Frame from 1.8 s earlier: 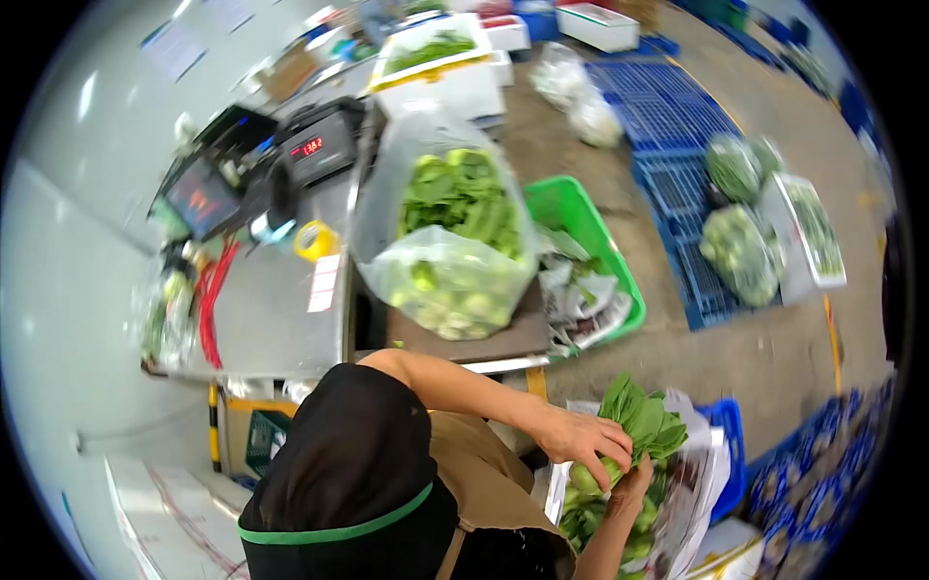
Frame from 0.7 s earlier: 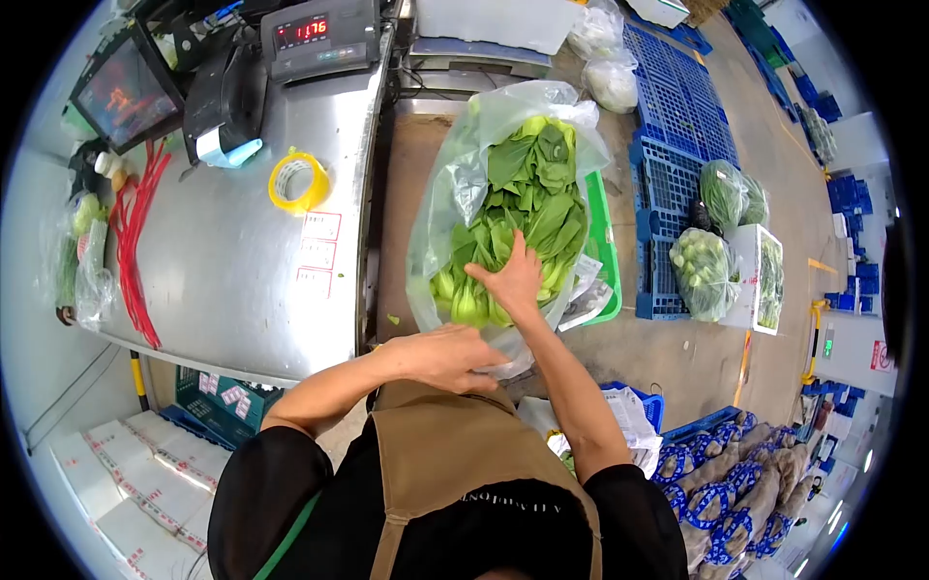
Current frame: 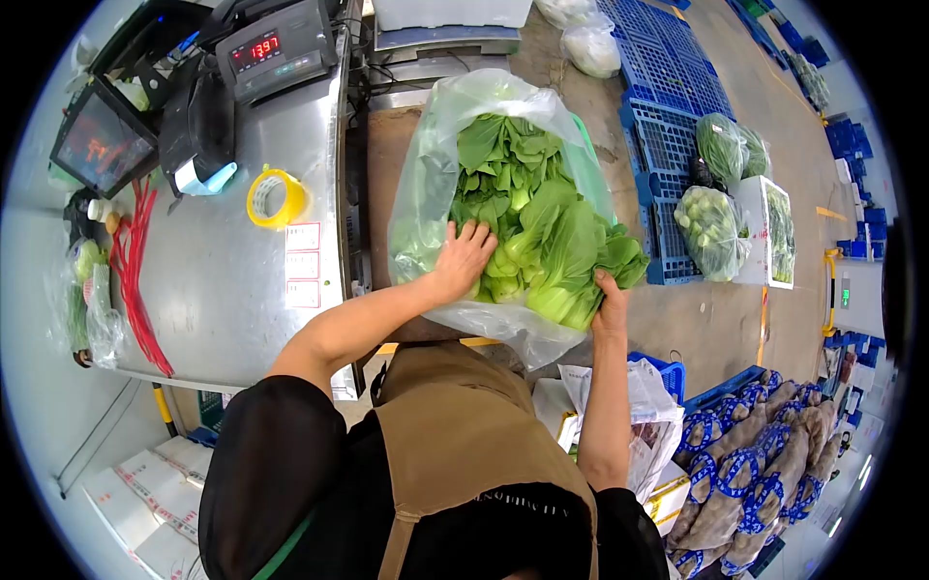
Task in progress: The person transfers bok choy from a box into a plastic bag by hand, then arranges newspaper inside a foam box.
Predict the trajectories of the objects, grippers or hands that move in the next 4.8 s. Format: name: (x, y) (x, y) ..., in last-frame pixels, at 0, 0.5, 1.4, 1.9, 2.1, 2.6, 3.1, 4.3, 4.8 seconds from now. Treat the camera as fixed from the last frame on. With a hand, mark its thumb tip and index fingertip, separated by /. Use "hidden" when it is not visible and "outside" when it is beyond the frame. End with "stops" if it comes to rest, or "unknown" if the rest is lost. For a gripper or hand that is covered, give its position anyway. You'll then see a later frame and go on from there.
bunch of bok choy: (581, 264) (565, 269) (567, 272) (577, 272) (577, 272) (537, 213) (510, 222) (525, 249) hidden
left hand: (475, 258)/(491, 237) (455, 264)/(476, 253) (480, 305)/(500, 288) (474, 243)/(490, 236) (460, 246)/(477, 239) (471, 259)/(491, 251) (463, 217)/(436, 180) (540, 242)/(550, 225) (616, 256)/(613, 228)
right hand: (595, 274)/(607, 249) (583, 276)/(597, 252) (584, 276)/(596, 248) (592, 279)/(605, 252) (594, 281)/(606, 254) (550, 213)/(559, 180) (494, 213)/(496, 186) (602, 225)/(602, 233) (627, 426)/(637, 425)

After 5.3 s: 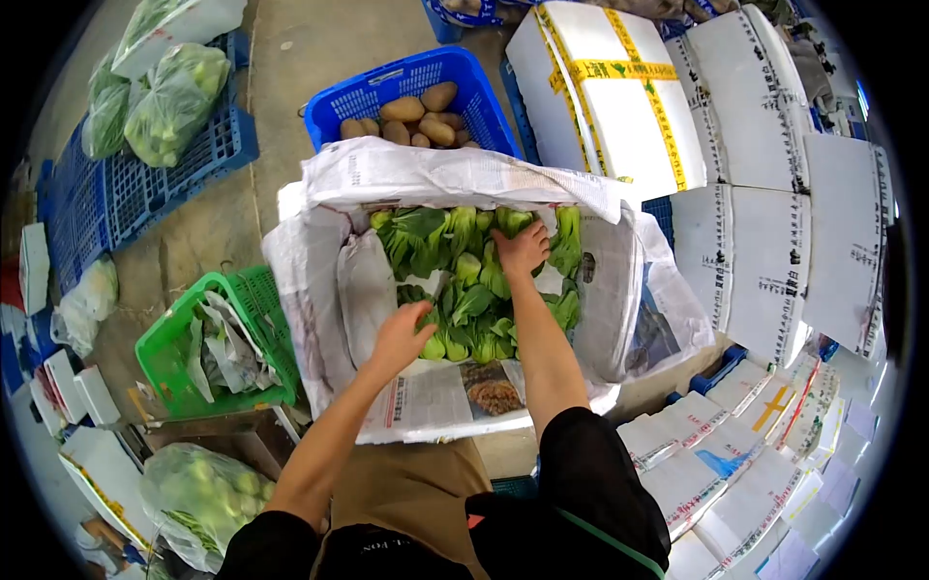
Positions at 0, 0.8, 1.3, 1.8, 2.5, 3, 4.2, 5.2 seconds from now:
large clear plastic bag: (203, 500) (203, 500) (203, 500) (203, 500) (216, 516) (213, 525) (217, 499) (214, 510)
bunch of bok choy: (508, 239) (525, 239) (476, 297) (191, 543) outside (221, 575) (220, 569) hidden
left hand: (433, 329)/(429, 310) (455, 285)/(463, 259) (410, 330)/(414, 271) (169, 521)/(132, 480) outside outside outside/(234, 578) (440, 362)/(437, 349)
right hand: (500, 234)/(540, 223) (535, 229)/(583, 222) (542, 318)/(542, 253) (199, 525)/(173, 456) outside (208, 554)/(228, 565) (221, 570)/outside (508, 342)/(550, 307)

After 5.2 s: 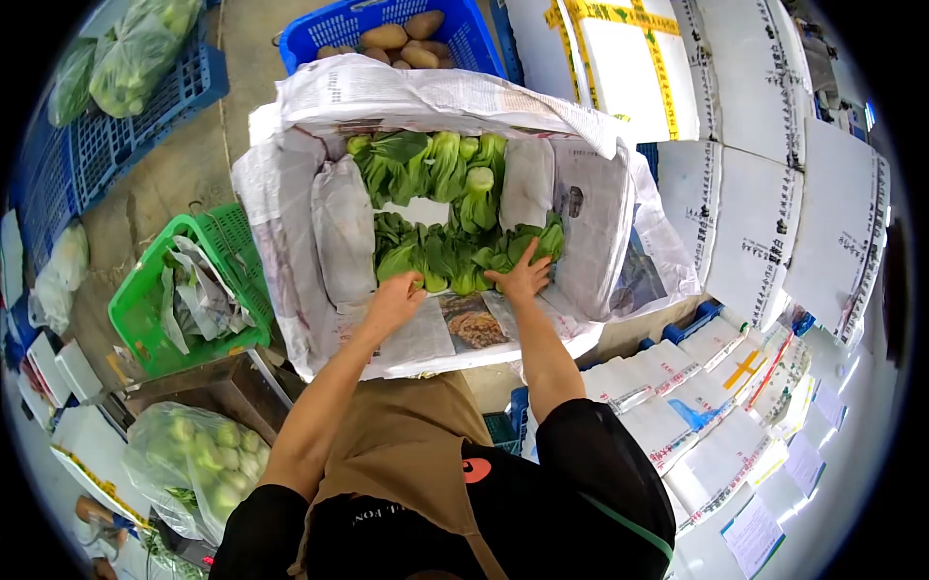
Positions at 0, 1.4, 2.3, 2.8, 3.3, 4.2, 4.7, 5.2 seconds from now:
bunch of bok choy: (515, 254) (436, 260) (128, 440) (199, 522) (196, 472) hidden hidden hidden
left hand: (422, 293)/(418, 280) (295, 378)/(305, 353) (178, 544)/(160, 549) (165, 561)/(167, 556) (165, 557)/(164, 550) (393, 322)/(390, 317) (432, 251)/(430, 225) (438, 266)/(440, 253)
right hand: (490, 274)/(535, 240) (453, 311)/(450, 263) (153, 511)/(118, 476) (194, 553)/(202, 567) (209, 503)/(218, 513) (467, 278)/(496, 260) (450, 266)/(487, 239) (454, 270)/(478, 244)

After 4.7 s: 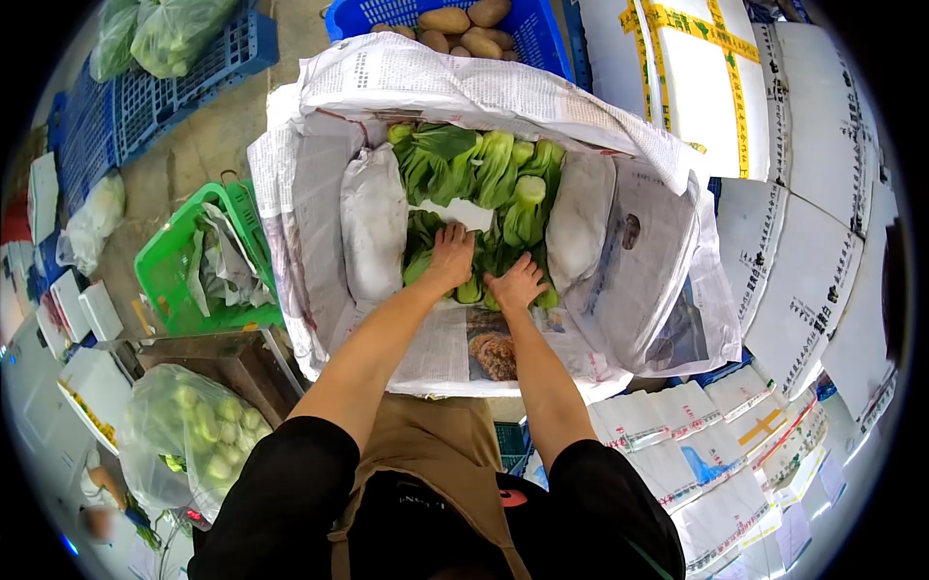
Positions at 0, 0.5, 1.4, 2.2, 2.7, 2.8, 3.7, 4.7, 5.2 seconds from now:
bunch of bok choy: (491, 275) (491, 270) (477, 294) (228, 390) (158, 517) (160, 508) (162, 464) hidden hidden
head of bok choy: hidden hidden hidden hidden hidden hidden hidden (240, 519) (503, 213)
left hand: (467, 260)/(468, 231) (471, 278)/(476, 264) (532, 334)/(527, 317) (174, 482)/(160, 473) (136, 505)/(129, 509) (129, 507)/(128, 504) (139, 456)/(134, 454) (161, 417)/(147, 414) (143, 472)/(134, 463)
right hand: (484, 278)/(529, 255) (488, 283)/(519, 259) (496, 321)/(541, 264) (244, 434)/(214, 370) (152, 526)/(136, 502) (153, 514)/(141, 494) (126, 447)/(115, 446) (142, 452)/(128, 448) (482, 217)/(518, 225)

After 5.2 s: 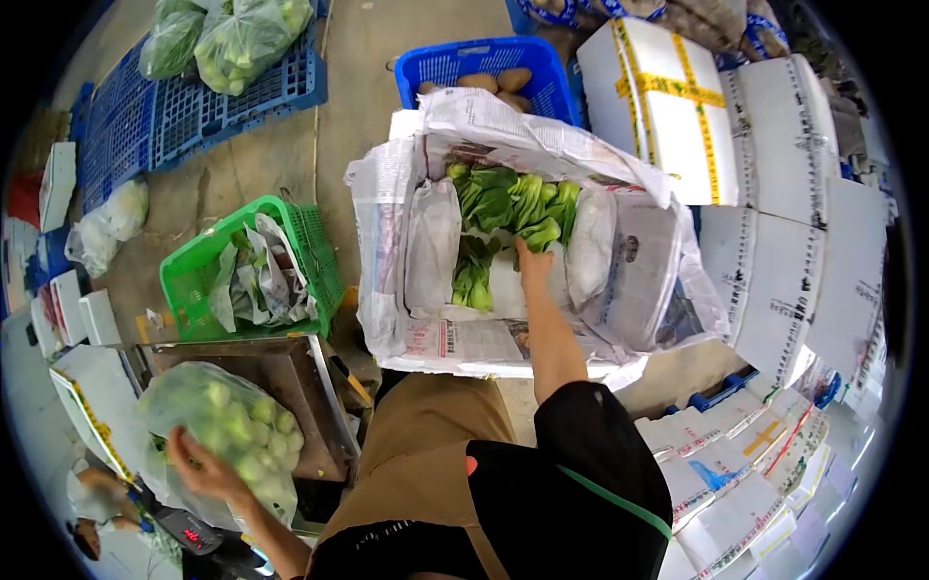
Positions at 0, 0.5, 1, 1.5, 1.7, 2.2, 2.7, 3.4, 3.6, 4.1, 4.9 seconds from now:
large clear plastic bag: (221, 435) (221, 435) (221, 435) (221, 435) (221, 435) (221, 435) (212, 464) (217, 437) stops
head of bok choy: (473, 275) (473, 266) (488, 274) (361, 322) (218, 430) (188, 528) (218, 519) (218, 519) (218, 519) (218, 519) hidden
head of bok choy: (539, 235) (546, 264) (550, 267) (413, 254) (192, 481) outside (193, 537) (182, 519) (189, 562) (194, 577) (203, 525)
left hand: (185, 437)/(174, 427) (494, 271)/(470, 249) (487, 274)/(477, 252) (321, 335)/(314, 261) (197, 420)/(166, 380) (241, 538)/(240, 522) (261, 556)/(261, 544) (215, 508)/(204, 507) (194, 518)/(171, 514) (205, 540)/(189, 542) (166, 533)/(159, 521)
right hand: (520, 240)/(545, 248) (541, 271)/(541, 265) (550, 281)/(544, 269) (451, 285)/(415, 242) (236, 433)/(215, 363) (189, 534)/(174, 511) (206, 494)/(198, 475) (192, 467)/(177, 447) (184, 482)/(182, 476) (187, 491)/(190, 502) (239, 477)/(213, 480)

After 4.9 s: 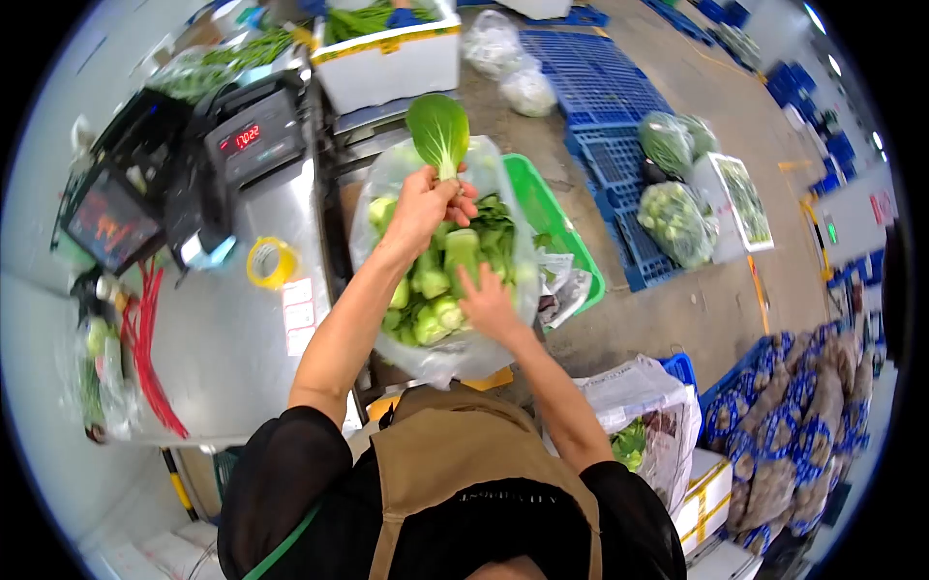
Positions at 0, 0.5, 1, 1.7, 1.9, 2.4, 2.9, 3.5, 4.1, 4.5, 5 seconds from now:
large clear plastic bag: (443, 261) (443, 261) (443, 261) (443, 261) (443, 261) (443, 261) (443, 261) (443, 261) (443, 261) (446, 249) (435, 241)
single bok choy leaf: (438, 135) (619, 199) hidden hidden hidden hidden hidden hidden hidden hidden hidden
bunch of bok choy: (629, 444) (629, 444) (631, 454) (620, 449) (618, 450) (633, 450) (723, 463) (476, 283) (461, 236) (466, 221) (456, 224)
left hand: (455, 181)/(462, 172) (612, 216)/(607, 200) (646, 440)/(653, 433) (633, 436)/(645, 417) (628, 437)/(643, 418) (636, 445)/(649, 433) (719, 463)/(735, 455) (453, 256)/(438, 249) (430, 215)/(417, 188) (417, 159)/(419, 157) (375, 124)/(378, 116)
right hand: (465, 301)/(465, 266) (637, 408)/(650, 398) (635, 453)/(648, 454) (634, 453)/(648, 461) (630, 443)/(648, 453) (632, 455)/(646, 461) (724, 474)/(747, 481) (509, 251)/(498, 228) (464, 209)/(481, 182) (408, 235)/(398, 201) (425, 239)/(406, 215)

